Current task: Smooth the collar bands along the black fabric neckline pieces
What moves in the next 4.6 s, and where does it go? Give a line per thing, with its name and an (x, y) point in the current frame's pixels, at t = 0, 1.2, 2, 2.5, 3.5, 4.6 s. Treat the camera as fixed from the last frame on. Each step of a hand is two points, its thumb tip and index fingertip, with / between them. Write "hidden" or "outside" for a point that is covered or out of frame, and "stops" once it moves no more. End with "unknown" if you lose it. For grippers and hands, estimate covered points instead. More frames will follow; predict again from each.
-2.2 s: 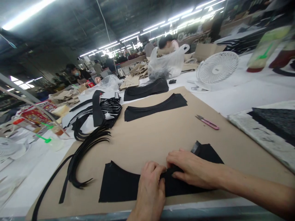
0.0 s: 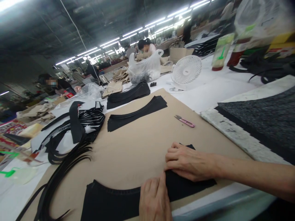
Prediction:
black neckline piece with collar band: (150, 196) (149, 196) (152, 193) (153, 193) (157, 189) (159, 186)
left hand: (161, 188)/(165, 174) (169, 186)/(175, 168) (169, 179)/(177, 161) (171, 173)/(180, 158) (174, 172)/(180, 153) (176, 169)/(183, 151)
right hand: (176, 170)/(173, 172) (182, 163)/(179, 165) (188, 160)/(184, 163) (188, 158)/(181, 154) (191, 151)/(188, 155) (196, 147)/(185, 151)

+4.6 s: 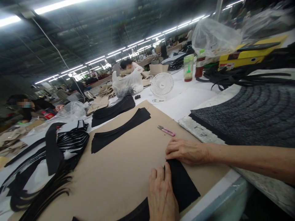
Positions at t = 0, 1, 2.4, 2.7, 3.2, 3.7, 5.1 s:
black neckline piece with collar band: (144, 211) (147, 209) (147, 209) (147, 208) (147, 209) (143, 214) outside
left hand: (161, 185)/(166, 163) (165, 185)/(166, 163) (165, 184)/(166, 164) (166, 184)/(166, 164) (166, 183)/(166, 164) (160, 190)/(163, 169) (145, 219)/(150, 197)
right hand: (175, 157)/(167, 163) (171, 156)/(162, 151) (170, 154)/(162, 151) (173, 154)/(163, 151) (169, 151)/(162, 149) (170, 150)/(162, 152) (179, 184)/(159, 185)

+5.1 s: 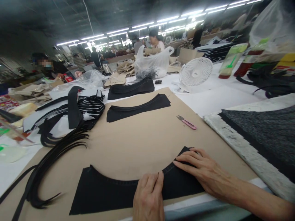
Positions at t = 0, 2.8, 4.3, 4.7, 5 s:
black neckline piece with collar band: (134, 193) (121, 194) outside outside outside
left hand: (156, 187)/(164, 173) (88, 181)/(89, 165) outside outside outside
right hand: (195, 172)/(174, 166) (120, 186)/(117, 178) (78, 219)/outside (88, 217)/outside (103, 214)/outside

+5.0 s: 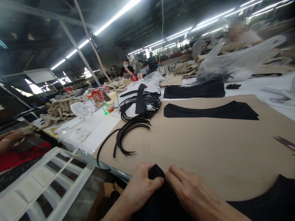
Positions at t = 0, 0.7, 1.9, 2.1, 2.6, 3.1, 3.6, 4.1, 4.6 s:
black neckline piece with collar band: (203, 211) (206, 212) (208, 209) (213, 212) (213, 213) (214, 212) (211, 207) (189, 190) (199, 178)
left hand: (165, 181)/(160, 182) (168, 180)/(165, 179) (166, 176)/(167, 180) (169, 179)/(169, 184) (173, 181)/(171, 185) (172, 177)/(167, 181) (173, 178)/(167, 179) (164, 159)/(161, 164) (152, 142)/(148, 147)
right hand: (179, 184)/(168, 187) (174, 179)/(170, 185) (177, 167)/(174, 174) (174, 169)/(172, 178) (177, 176)/(173, 182) (178, 173)/(171, 179) (173, 169)/(172, 179) (178, 172)/(169, 176) (216, 180)/(212, 179)

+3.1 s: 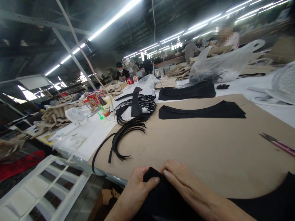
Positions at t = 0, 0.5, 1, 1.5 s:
black neckline piece with collar band: (201, 211) (198, 206) (179, 191) (189, 179)
left hand: (163, 179)/(158, 184) (163, 180)/(158, 181) (155, 161)/(153, 167) (144, 145)/(142, 150)
right hand: (169, 174)/(163, 181) (165, 171)/(164, 181) (168, 174)/(160, 178) (205, 179)/(202, 178)

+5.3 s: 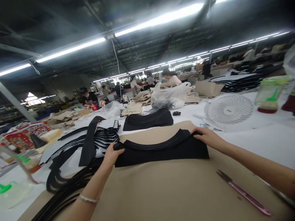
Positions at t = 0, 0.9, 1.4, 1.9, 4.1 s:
left hand: (123, 146)/(121, 144) (149, 163)/(152, 156) unknown
right hand: (192, 134)/(190, 133) (193, 149)/(188, 144) (227, 193)/(217, 179) unknown

